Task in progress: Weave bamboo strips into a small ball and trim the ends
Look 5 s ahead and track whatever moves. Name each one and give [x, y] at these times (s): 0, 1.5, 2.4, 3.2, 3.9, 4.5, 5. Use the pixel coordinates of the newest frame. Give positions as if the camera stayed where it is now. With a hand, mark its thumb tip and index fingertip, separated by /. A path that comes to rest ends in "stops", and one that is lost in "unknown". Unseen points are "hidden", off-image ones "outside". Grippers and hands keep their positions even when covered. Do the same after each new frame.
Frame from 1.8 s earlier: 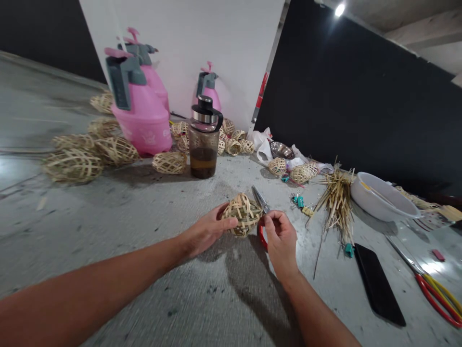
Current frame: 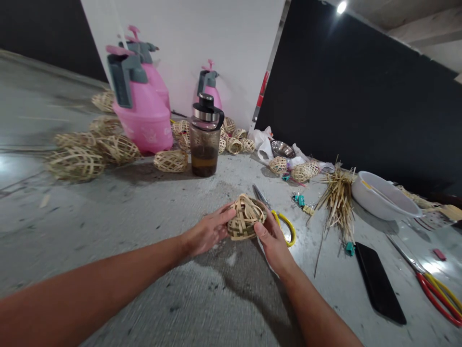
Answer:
left hand: [238, 210]/[249, 204] [240, 222]/[241, 199] [243, 231]/[241, 204] [239, 218]/[244, 204] [241, 227]/[246, 206] [240, 223]/[250, 211] [237, 214]/[250, 218]
right hand: [256, 222]/[252, 202] [255, 221]/[254, 218] [259, 226]/[258, 231] [263, 221]/[258, 224] [259, 222]/[257, 230] [257, 228]/[258, 233] [256, 228]/[257, 234]

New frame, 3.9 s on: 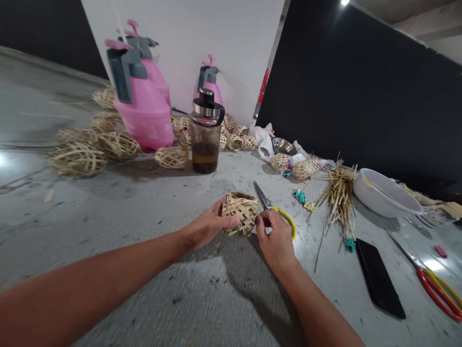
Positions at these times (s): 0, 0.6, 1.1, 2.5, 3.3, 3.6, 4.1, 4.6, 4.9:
woven bamboo ball: [240, 214] [240, 215] [238, 216] [226, 193] [224, 189] [227, 190] [230, 194] [231, 195] [235, 200]
scissors with red and yellow handles: [269, 207] [269, 207] [269, 207] [270, 211] [264, 211] [260, 214] [261, 212] [272, 212] [276, 208]
left hand: [241, 222]/[247, 202] [241, 217]/[250, 207] [238, 209]/[250, 213] [224, 189]/[233, 187] [217, 182]/[226, 181] [219, 185]/[230, 183] [221, 187]/[235, 186] [221, 190]/[237, 190] [235, 208]/[238, 187]
right hand: [259, 218]/[258, 225] [258, 224]/[259, 228] [257, 223]/[258, 229] [266, 223]/[271, 215] [252, 227]/[260, 205] [252, 223]/[256, 210] [257, 218]/[256, 212] [268, 214]/[267, 211] [276, 216]/[277, 207]

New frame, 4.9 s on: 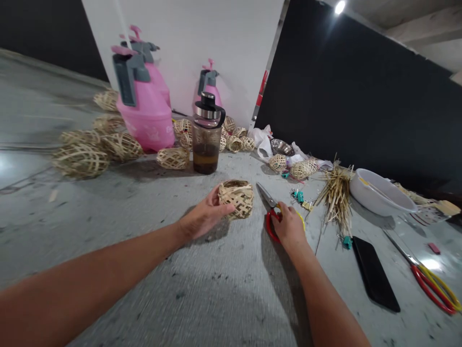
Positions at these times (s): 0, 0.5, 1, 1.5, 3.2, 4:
left hand: [236, 206]/[238, 186] [242, 219]/[238, 188] [246, 222]/[243, 193] [245, 221]/[241, 199] stops
right hand: [275, 214]/[276, 206] [293, 207]/[297, 200] [361, 265]/[389, 277] [359, 267]/[382, 273] [436, 287]/[412, 273] [414, 276]/[401, 275]

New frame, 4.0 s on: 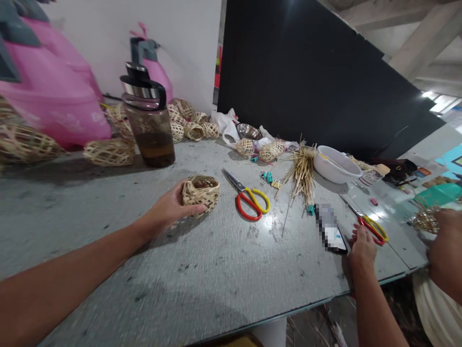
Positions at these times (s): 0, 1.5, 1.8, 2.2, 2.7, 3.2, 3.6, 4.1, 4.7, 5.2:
woven bamboo ball: [201, 194] [203, 191] [219, 192] [210, 199] [205, 194] [202, 195] [200, 200] [200, 197] stops
left hand: [210, 207]/[202, 186] [207, 210]/[199, 174] [194, 189]/[207, 180] [204, 213]/[207, 179] [202, 201]/[201, 178] [202, 199]/[204, 178] [203, 203]/[206, 180] [206, 204]/[203, 180] [206, 200]/[197, 195] [209, 211]/[208, 204]

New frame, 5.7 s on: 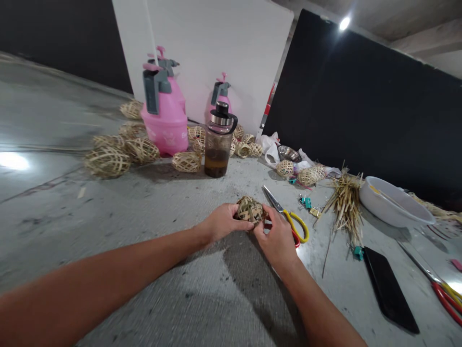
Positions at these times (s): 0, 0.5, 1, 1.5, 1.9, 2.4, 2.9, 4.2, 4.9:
left hand: [257, 228]/[255, 221] [255, 228]/[255, 218] [258, 225]/[254, 219] [256, 223]/[254, 217] [257, 225]/[253, 220] [255, 224]/[254, 218] [255, 224]/[256, 213] [254, 214]/[250, 208] [255, 213]/[251, 210]

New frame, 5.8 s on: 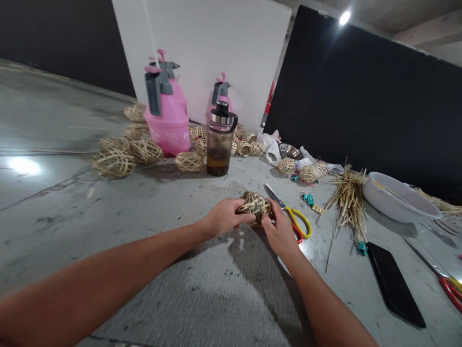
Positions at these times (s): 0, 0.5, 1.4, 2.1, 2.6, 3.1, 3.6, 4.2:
woven bamboo ball: [255, 207] [254, 207] [253, 208] [250, 211] [242, 206] [245, 207] [246, 210] [245, 211]
left hand: [258, 218]/[249, 218] [259, 219]/[250, 218] [257, 212]/[252, 216] [256, 219]/[251, 221] [243, 198]/[241, 207] [249, 219]/[249, 211] [250, 226]/[248, 220] [250, 226]/[245, 222]
right hand: [263, 214]/[260, 200] [265, 214]/[260, 201] [255, 217]/[260, 196] [254, 221]/[258, 198] [250, 222]/[254, 194] [257, 215]/[256, 198] stops

